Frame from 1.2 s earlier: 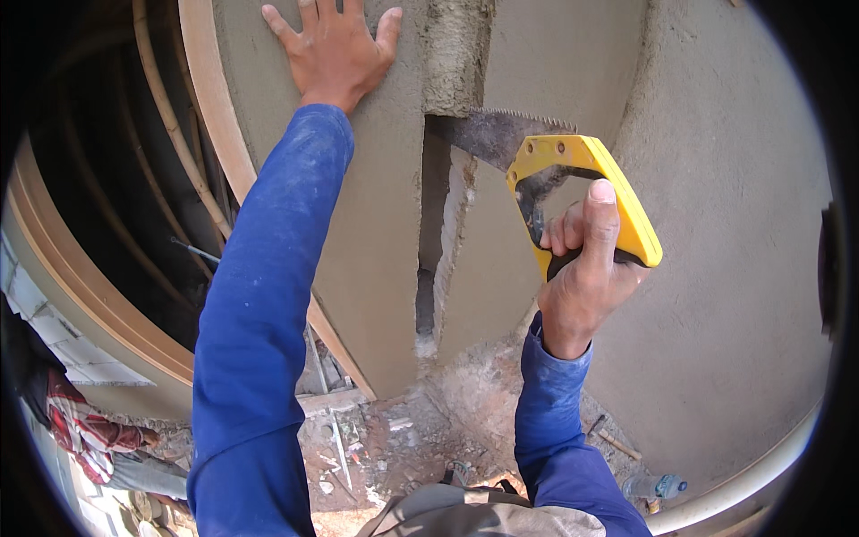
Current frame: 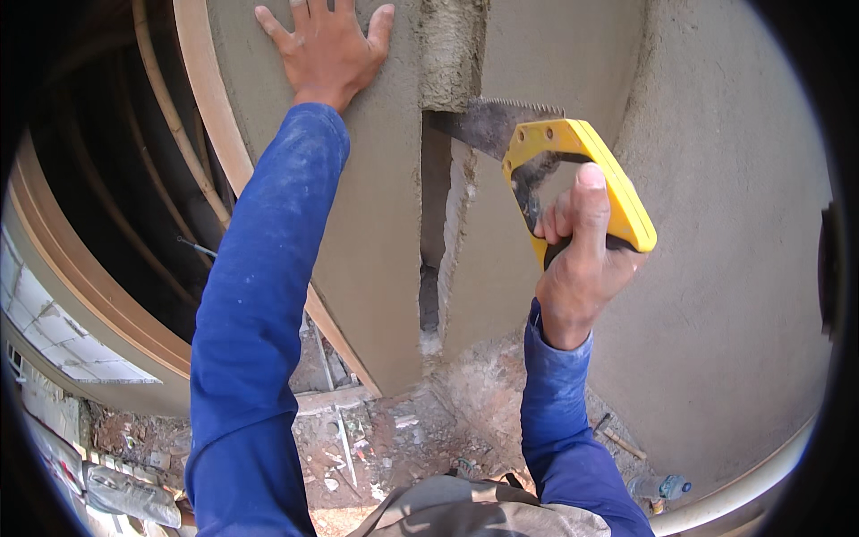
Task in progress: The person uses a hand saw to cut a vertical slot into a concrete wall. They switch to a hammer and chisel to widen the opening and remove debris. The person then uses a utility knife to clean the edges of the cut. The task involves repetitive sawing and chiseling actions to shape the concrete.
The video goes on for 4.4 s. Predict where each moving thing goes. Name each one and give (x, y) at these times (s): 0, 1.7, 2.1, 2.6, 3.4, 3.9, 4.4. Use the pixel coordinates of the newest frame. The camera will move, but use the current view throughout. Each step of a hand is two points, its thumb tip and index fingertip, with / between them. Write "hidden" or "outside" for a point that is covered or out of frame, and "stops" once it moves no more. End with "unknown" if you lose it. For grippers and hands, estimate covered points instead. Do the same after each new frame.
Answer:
hand saw with yellow handle: (534, 141) (518, 137) (508, 138) (539, 147) (498, 146) (532, 166) (490, 126)
left hand: (381, 23)/outside outside unknown
right hand: (564, 164)/(545, 166) (558, 162)/(545, 172) (557, 163)/(540, 175) (594, 187)/(569, 197) (523, 182)/(522, 207) (555, 212)/(543, 228) (498, 145)/(501, 174)

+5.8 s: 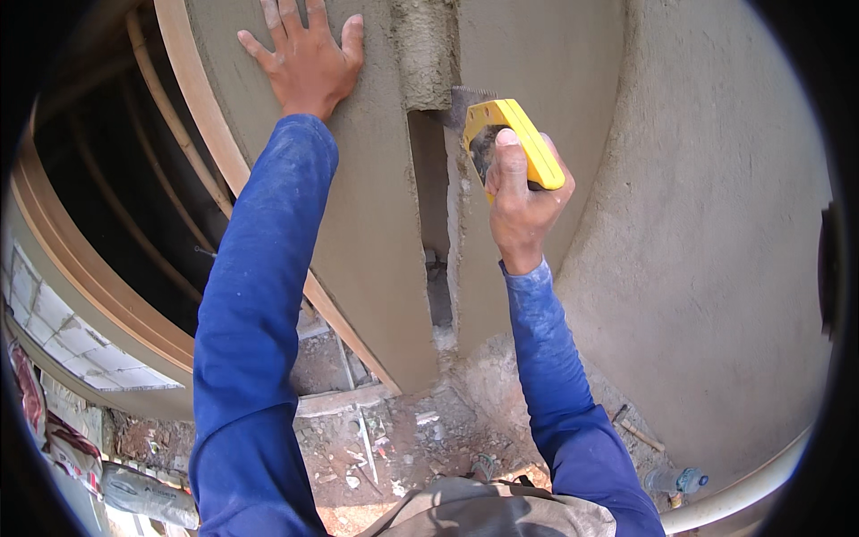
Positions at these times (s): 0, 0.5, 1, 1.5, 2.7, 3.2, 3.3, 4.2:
hand saw with yellow handle: (483, 117) (505, 117) (517, 130) (478, 100) (476, 105) (497, 100) (482, 100) (471, 157)
left hand: (364, 28)/outside (354, 12)/outside unknown
right hand: (509, 147)/(509, 170) (545, 149)/(533, 164) (577, 158)/(549, 161) (540, 110)/(527, 146) (527, 113)/(515, 135) (550, 105)/(538, 141) (553, 111)/(540, 154) (556, 181)/(526, 202)

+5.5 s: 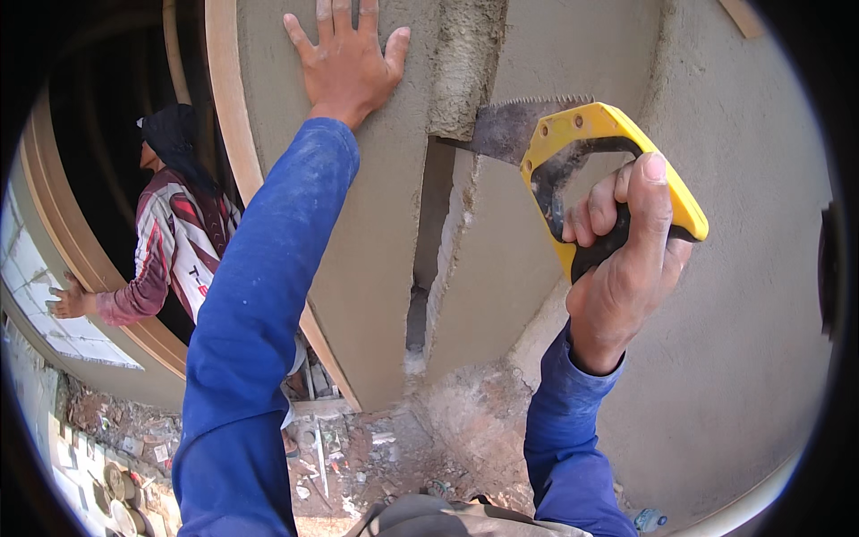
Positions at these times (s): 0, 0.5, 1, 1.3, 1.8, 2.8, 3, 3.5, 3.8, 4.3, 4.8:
hand saw with yellow handle: (561, 132) (500, 114) (520, 95) (499, 90) (520, 103) (471, 105) (488, 104) (502, 116) (507, 128) (518, 122) (517, 120)
right hand: (647, 156)/(614, 197) (541, 111)/(535, 148) (587, 94)/(557, 119) (550, 101)/(532, 132) (568, 98)/(548, 140) (496, 110)/(487, 119) (513, 127)/(501, 141) (506, 152)/(505, 158) (506, 165)/(511, 179) (519, 151)/(523, 172) (521, 159)/(519, 173)

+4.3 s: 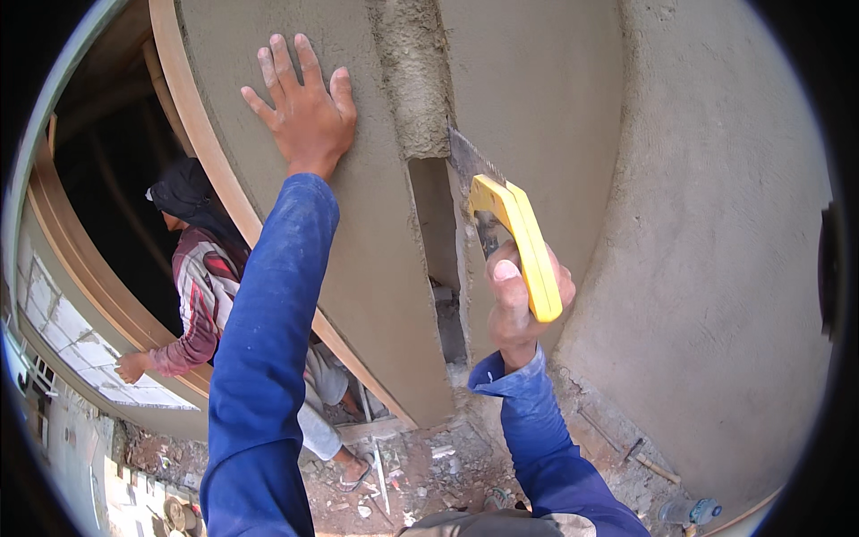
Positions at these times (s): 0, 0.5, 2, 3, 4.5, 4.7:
hand saw with yellow handle: (490, 196) (492, 185) (461, 132) (526, 200) (462, 103) (499, 174)
right hand: (492, 251)/(506, 269) (502, 249)/(507, 262) (475, 178)/(487, 195) (545, 256)/(539, 270) (490, 116)/(487, 149) (552, 246)/(550, 287)

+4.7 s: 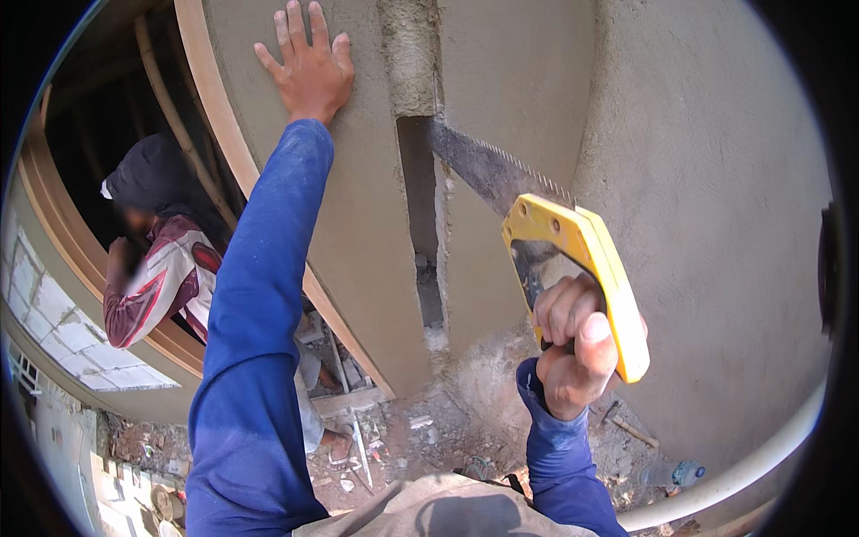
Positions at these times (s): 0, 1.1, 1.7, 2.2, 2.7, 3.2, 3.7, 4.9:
hand saw with yellow handle: (534, 219) hidden hidden hidden (483, 347) (486, 291) (448, 209) (426, 138)
left hand: (345, 33)/(316, 1) (373, 434)/(370, 442) (390, 386)/(389, 394) (400, 408)/(402, 418) (393, 337)/(386, 341) (386, 64)/(375, 34) (376, 57)/(367, 21) (388, 55)/(374, 18)
right hand: (578, 302)/(565, 322) (451, 351)/(444, 361) (429, 346)/(427, 351) (437, 347)/(436, 350) (477, 349)/(476, 344) (486, 316)/(494, 323) (437, 244)/(450, 254) (415, 168)/(430, 177)

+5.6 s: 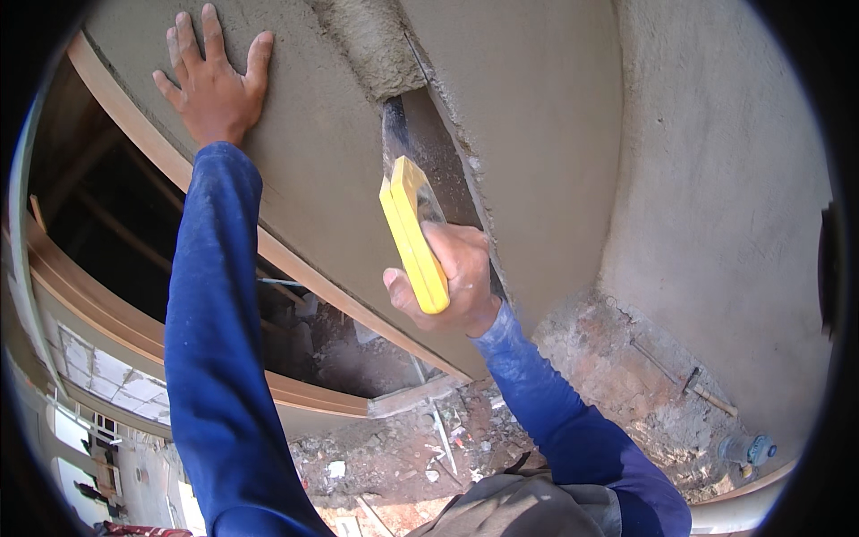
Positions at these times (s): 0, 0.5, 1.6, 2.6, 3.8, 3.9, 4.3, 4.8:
hand saw with yellow handle: (401, 177) (394, 136) (401, 201) (396, 175) (386, 203) (387, 166) (381, 205) (386, 159)
right hand: (390, 268)/(420, 260) (380, 207)/(405, 206) (400, 287)/(433, 288) (390, 263)/(422, 262) (371, 293)/(418, 299) (374, 260)/(419, 267) (357, 300)/(397, 296) (371, 249)/(400, 246)

